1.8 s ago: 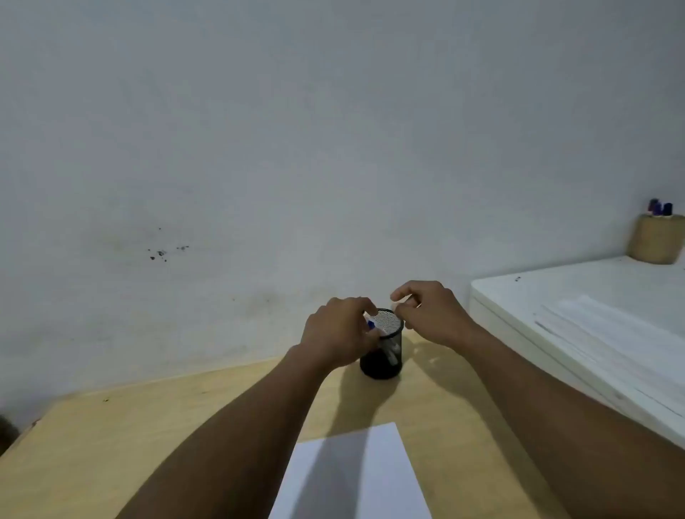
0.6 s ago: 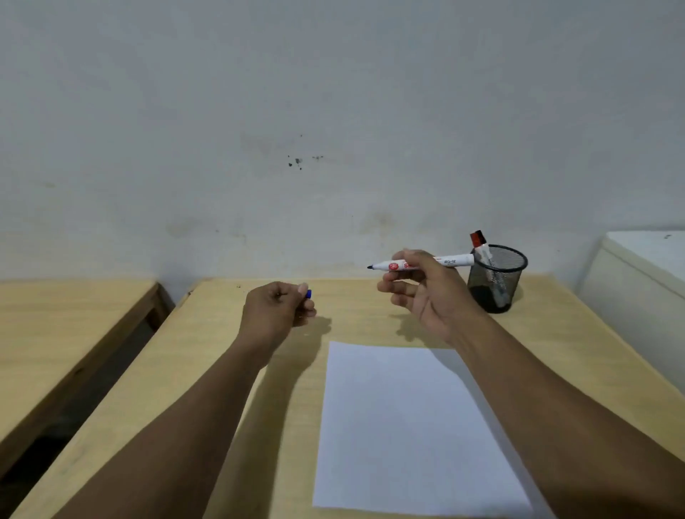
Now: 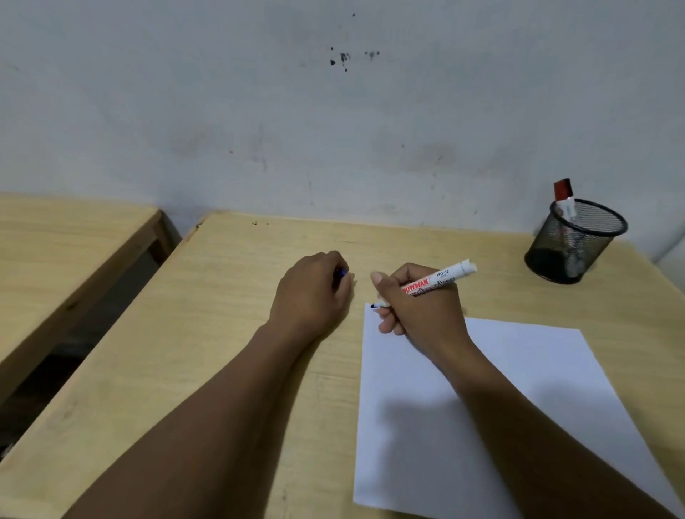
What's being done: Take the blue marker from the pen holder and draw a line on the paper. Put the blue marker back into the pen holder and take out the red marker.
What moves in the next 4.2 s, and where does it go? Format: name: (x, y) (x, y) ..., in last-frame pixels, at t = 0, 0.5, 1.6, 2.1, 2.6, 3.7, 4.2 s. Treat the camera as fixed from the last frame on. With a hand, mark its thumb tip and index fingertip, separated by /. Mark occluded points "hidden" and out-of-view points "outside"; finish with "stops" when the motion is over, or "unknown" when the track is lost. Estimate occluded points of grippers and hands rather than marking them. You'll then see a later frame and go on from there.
blue marker: (424, 285) (414, 287) (498, 203) (535, 198) (568, 181) (596, 239) hidden
red marker: (568, 223) (568, 223) (568, 223) (568, 223) hidden (571, 222) (588, 135)
blue marker cap: (339, 275) (339, 274) (399, 208) (462, 192) (529, 162) (599, 214) hidden
left hand: (350, 272)/(344, 275) (349, 274)/(343, 276) (399, 199)/(404, 213) (466, 182)/(467, 196) (536, 148)/(533, 162) (574, 194)/(561, 188) (574, 90)/(552, 103)
right hand: (373, 271)/(390, 298) (366, 290)/(381, 302) (472, 196)/(460, 204) (507, 185)/(498, 196) (583, 168)/(573, 203) (618, 201)/(613, 211) (605, 120)/(534, 187)

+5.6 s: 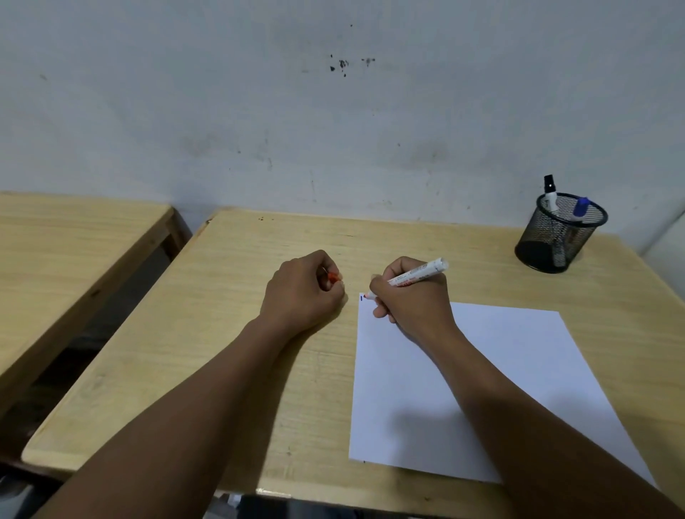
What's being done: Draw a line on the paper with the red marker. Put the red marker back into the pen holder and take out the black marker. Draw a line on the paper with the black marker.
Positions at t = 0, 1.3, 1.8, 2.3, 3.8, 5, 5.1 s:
red marker: (408, 278) (504, 208) (582, 186) (595, 175) (575, 220) (553, 219) (553, 219)
black marker: (554, 217) (554, 217) hidden hidden (555, 192) (457, 210) (461, 215)
red marker cap: (334, 277) (390, 199) (498, 177) (528, 170) (573, 200) (546, 191) (546, 191)
black marker cap: (549, 184) (549, 184) (549, 184) (549, 184) hidden (359, 220) (350, 250)
left hand: (340, 285)/(337, 281) (387, 192)/(389, 201) (498, 173)/(497, 181) (531, 163)/(525, 174) (579, 172)/(565, 173) (347, 210)/(343, 246) (342, 235)/(333, 271)
right hand: (374, 282)/(385, 290) (468, 183)/(466, 198) (538, 159)/(545, 179) (547, 142)/(546, 169) (607, 200)/(600, 210) (437, 193)/(431, 203) (441, 202)/(427, 210)

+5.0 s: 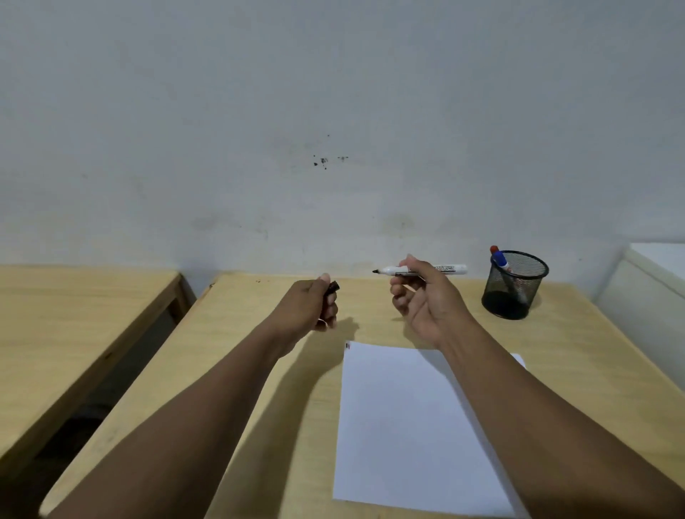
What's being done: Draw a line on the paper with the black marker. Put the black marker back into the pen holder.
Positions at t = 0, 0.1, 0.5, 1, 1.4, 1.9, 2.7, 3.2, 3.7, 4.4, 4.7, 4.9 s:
black marker: (421, 271) (424, 274) (402, 312) (396, 320) (391, 323) (384, 325) (431, 299) (453, 298) (432, 297) (448, 281) (455, 278) (460, 274)
black marker cap: (333, 288) (328, 311) (322, 337) (328, 340) (328, 340) (328, 340) (328, 340) (360, 322) (360, 296) (412, 253) (427, 253) (431, 249)
left hand: (329, 275)/(327, 306) (326, 296)/(319, 327) (330, 341)/(315, 344) (347, 370)/(342, 323) (353, 381)/(350, 340) (352, 381)/(347, 336) (332, 335)/(335, 341) (346, 330)/(358, 319) (357, 310)/(363, 313) (396, 258)/(394, 263) (409, 257)/(404, 263) (422, 258)/(410, 265)
right hand: (401, 259)/(397, 268) (406, 266)/(395, 273) (375, 319)/(376, 326) (366, 322)/(373, 331) (359, 329)/(367, 337) (353, 334)/(362, 341) (399, 286)/(404, 296) (418, 289)/(423, 296) (406, 291)/(405, 297) (429, 264)/(422, 275) (433, 259)/(427, 270) (439, 253)/(431, 265)

